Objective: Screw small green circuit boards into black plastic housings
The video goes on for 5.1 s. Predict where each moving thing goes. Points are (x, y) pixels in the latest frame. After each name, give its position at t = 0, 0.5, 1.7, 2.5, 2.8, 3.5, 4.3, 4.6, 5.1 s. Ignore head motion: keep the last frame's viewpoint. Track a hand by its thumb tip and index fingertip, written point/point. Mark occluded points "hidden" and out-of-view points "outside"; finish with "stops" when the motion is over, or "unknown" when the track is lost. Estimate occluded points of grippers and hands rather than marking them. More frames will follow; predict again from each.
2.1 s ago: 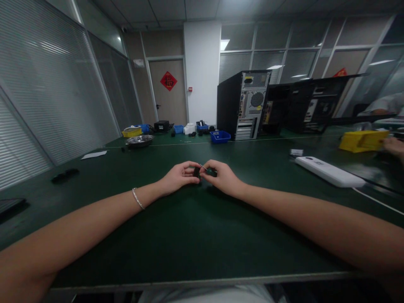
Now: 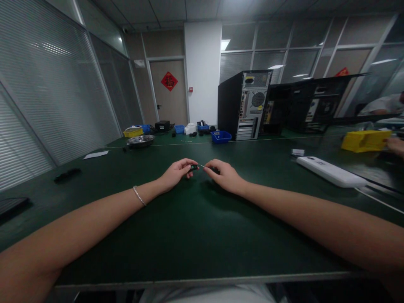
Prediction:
left hand: (194, 168)/(198, 165) (198, 172)/(201, 166) (197, 173)/(201, 168) (195, 169)/(191, 164) (194, 169)/(190, 162) (199, 172)/(203, 167) stops

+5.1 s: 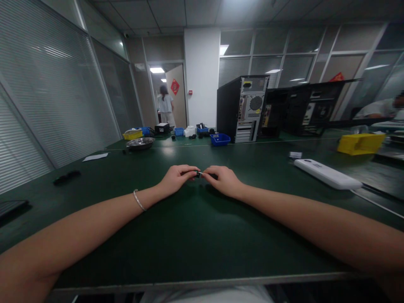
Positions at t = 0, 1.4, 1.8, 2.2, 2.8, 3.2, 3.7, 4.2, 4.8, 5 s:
black plastic housing: (196, 174) (196, 184) (198, 187) hidden hidden hidden hidden hidden hidden hidden
black plastic housing: hidden hidden hidden hidden (192, 183) (189, 180) (193, 175) (193, 176) (196, 176) (197, 175)
left hand: (196, 174)/(201, 172) (198, 181)/(202, 183) (200, 182)/(205, 186) (206, 195)/(202, 185) (203, 191)/(201, 184) (198, 186)/(196, 179) (193, 183)/(197, 172) (194, 182)/(197, 171) (198, 185)/(201, 171) (199, 181)/(199, 166)
right hand: (204, 175)/(202, 178) (204, 174)/(204, 178) (204, 175)/(204, 179) (205, 175)/(204, 179) (205, 176)/(203, 178) (204, 184)/(201, 180) (204, 186)/(198, 180) (202, 180)/(201, 176) stops

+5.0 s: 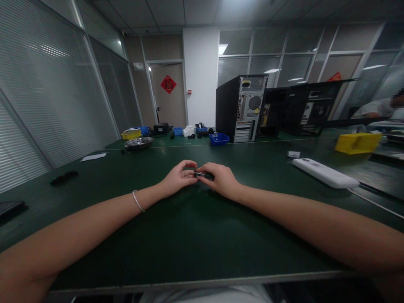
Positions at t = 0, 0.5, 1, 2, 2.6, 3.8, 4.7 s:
black plastic housing: (196, 174) (193, 174) (172, 157) (191, 169) (194, 171) (194, 169) (191, 172)
left hand: (198, 180)/(198, 166) (200, 178)/(203, 171) (174, 154)/(178, 153) (196, 173)/(199, 167) (196, 174)/(200, 169) (195, 170)/(195, 165) (198, 177)/(202, 169)

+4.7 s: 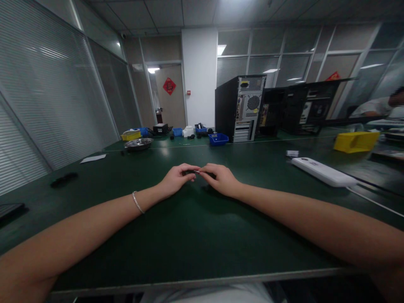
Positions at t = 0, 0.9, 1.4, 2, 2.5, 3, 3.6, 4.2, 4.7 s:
black plastic housing: (190, 173) (194, 171) (194, 172) (195, 172) (195, 173) (193, 172) (192, 173) (194, 181) (196, 189)
left hand: (197, 177)/(201, 169) (196, 175)/(198, 167) (196, 175)/(199, 169) (196, 174)/(198, 169) (197, 175)/(199, 170) (195, 174)/(198, 169) (194, 172)/(197, 169) (196, 187)/(202, 189) (198, 179)/(205, 182)

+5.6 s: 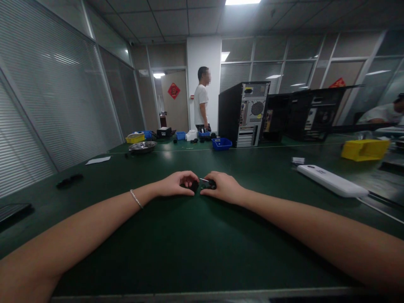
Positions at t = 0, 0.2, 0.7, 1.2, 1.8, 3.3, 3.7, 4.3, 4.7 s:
black plastic housing: (194, 185) (194, 183) (198, 182) (198, 181) (198, 180) (160, 157) (186, 169) (197, 178) (196, 175)
left hand: (193, 195)/(200, 182) (194, 192)/(199, 180) (198, 192)/(201, 177) (201, 192)/(201, 178) (202, 191)/(200, 178) (161, 153)/(163, 154) (187, 164)/(190, 162) (198, 174)/(203, 174) (198, 180)/(202, 173)
right hand: (202, 194)/(203, 183) (202, 191)/(204, 186) (206, 182)/(202, 176) (204, 184)/(201, 179) (204, 185)/(200, 180) (203, 189)/(198, 183) (203, 187)/(200, 181) (205, 179)/(206, 185) (205, 179)/(202, 180)

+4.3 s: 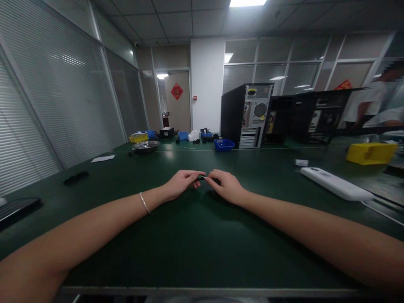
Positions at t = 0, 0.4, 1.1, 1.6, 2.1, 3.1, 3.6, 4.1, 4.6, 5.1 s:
left hand: (200, 174)/(206, 174) (201, 179)/(205, 173) (201, 181)/(204, 176) (201, 179)/(204, 173) (202, 182)/(204, 176) (199, 178)/(195, 170) (202, 183)/(206, 171) (200, 180)/(204, 174) (201, 181)/(205, 175) (200, 177)/(204, 174)
right hand: (207, 179)/(208, 185) (208, 179)/(204, 180) (207, 180)/(204, 181) (207, 180)/(204, 182) (207, 182)/(203, 184) (206, 180)/(200, 177) (205, 183)/(199, 182) (208, 179)/(206, 181) stops

